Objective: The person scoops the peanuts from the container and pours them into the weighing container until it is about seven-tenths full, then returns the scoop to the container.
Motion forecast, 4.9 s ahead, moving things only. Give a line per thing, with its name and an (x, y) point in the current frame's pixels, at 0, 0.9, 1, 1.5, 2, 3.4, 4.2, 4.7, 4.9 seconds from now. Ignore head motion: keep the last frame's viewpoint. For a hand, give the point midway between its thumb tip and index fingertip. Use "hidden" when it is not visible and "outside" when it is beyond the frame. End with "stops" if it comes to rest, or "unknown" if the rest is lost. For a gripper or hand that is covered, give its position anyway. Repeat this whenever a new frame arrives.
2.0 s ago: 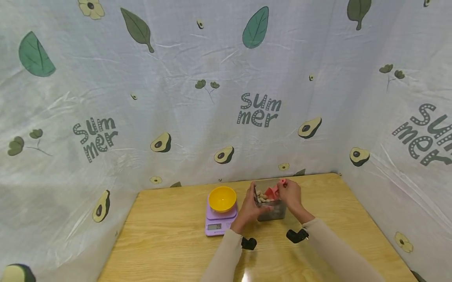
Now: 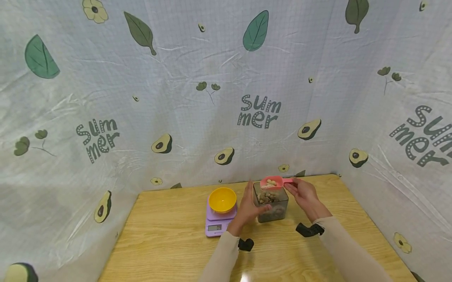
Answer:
pink plastic scoop: (275, 183) (247, 182) (243, 184) (234, 190) (233, 185) (278, 181) (273, 186) (276, 192) (271, 191)
scoopful of peanuts: (271, 183) (242, 183) (238, 186) (229, 194) (220, 206) stops
left hand: (258, 192) (219, 195) (216, 197) (216, 202) (215, 203) (253, 192) (259, 194) unknown
right hand: (289, 177) (259, 176) (255, 177) (242, 181) (234, 179) (285, 173) (273, 184) (277, 183) (273, 184)

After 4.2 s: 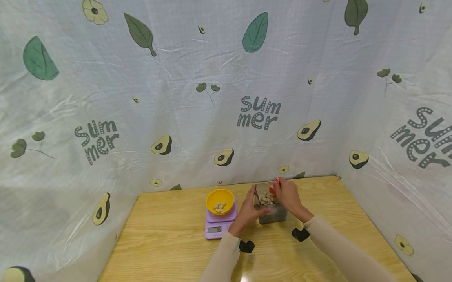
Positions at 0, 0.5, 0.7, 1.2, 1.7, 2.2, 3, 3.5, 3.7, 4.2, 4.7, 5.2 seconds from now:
pink plastic scoop: (273, 188) (276, 193) (271, 193) (274, 193) (274, 195) (272, 195) (274, 190) (279, 187) (277, 183) (264, 180) (247, 182) (235, 189)
scoopful of peanuts: hidden hidden hidden hidden (266, 201) (266, 198) (268, 190) (272, 186) (269, 183) (257, 180) (241, 183) (229, 192)
right hand: (273, 185) (277, 185) (273, 186) (277, 185) (278, 185) (279, 183) (290, 185) (293, 181) (291, 177) (278, 172) (261, 175) (245, 181)

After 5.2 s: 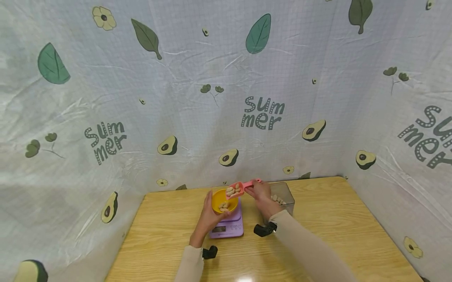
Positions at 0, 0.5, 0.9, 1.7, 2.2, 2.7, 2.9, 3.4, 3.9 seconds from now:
pink plastic scoop: (239, 189) (234, 190) (233, 186) (269, 184) (278, 188) (277, 189) (277, 191) stops
left hand: (217, 201) (217, 204) (217, 204) (238, 195) (260, 198) stops
right hand: (249, 181) (235, 181) (232, 180) (278, 175) (279, 181) (274, 184) (276, 183) (278, 185) (282, 182)

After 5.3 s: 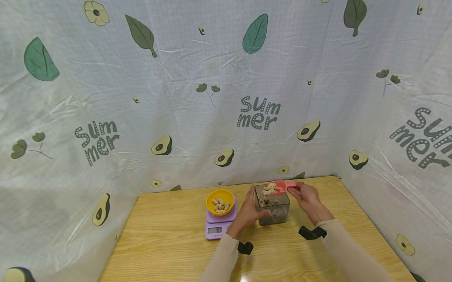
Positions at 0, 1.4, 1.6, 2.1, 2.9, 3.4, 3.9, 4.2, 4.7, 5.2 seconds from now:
pink plastic scoop: (278, 187) (248, 184) (242, 185) (232, 191) (234, 184) (255, 181) (274, 185) (277, 188) stops
scoopful of peanuts: (270, 189) (239, 187) (233, 188) (225, 195) hidden hidden hidden hidden hidden hidden
left hand: (259, 197) (212, 197) (210, 202) (211, 205) (211, 205) (220, 193) (248, 193) (257, 194) (261, 196) (260, 196)
right hand: (292, 181) (261, 177) (253, 178) (242, 182) (237, 176) (268, 174) (282, 174) (280, 178) (272, 184) (273, 184)

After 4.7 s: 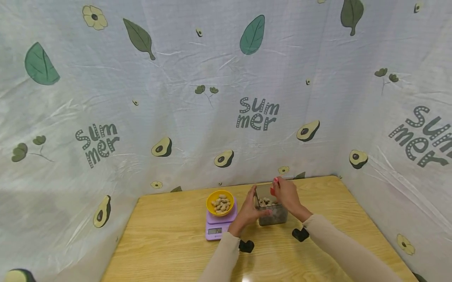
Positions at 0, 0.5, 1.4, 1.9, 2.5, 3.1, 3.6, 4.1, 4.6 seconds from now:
pink plastic scoop: (274, 188) (275, 190) (273, 196) (273, 195) (274, 194) (275, 187) (271, 184) (257, 182) (243, 184)
scoopful of peanuts: hidden hidden hidden (266, 199) (267, 194) (267, 188) (262, 185) (249, 184) (235, 185)
left hand: (261, 197) (260, 197) (260, 196) (260, 196) (260, 197) (258, 197) (248, 194) (225, 191) (210, 197)
right hand: (271, 184) (272, 184) (273, 188) (278, 184) (287, 183) (290, 181) (283, 177) (269, 176) (255, 176)

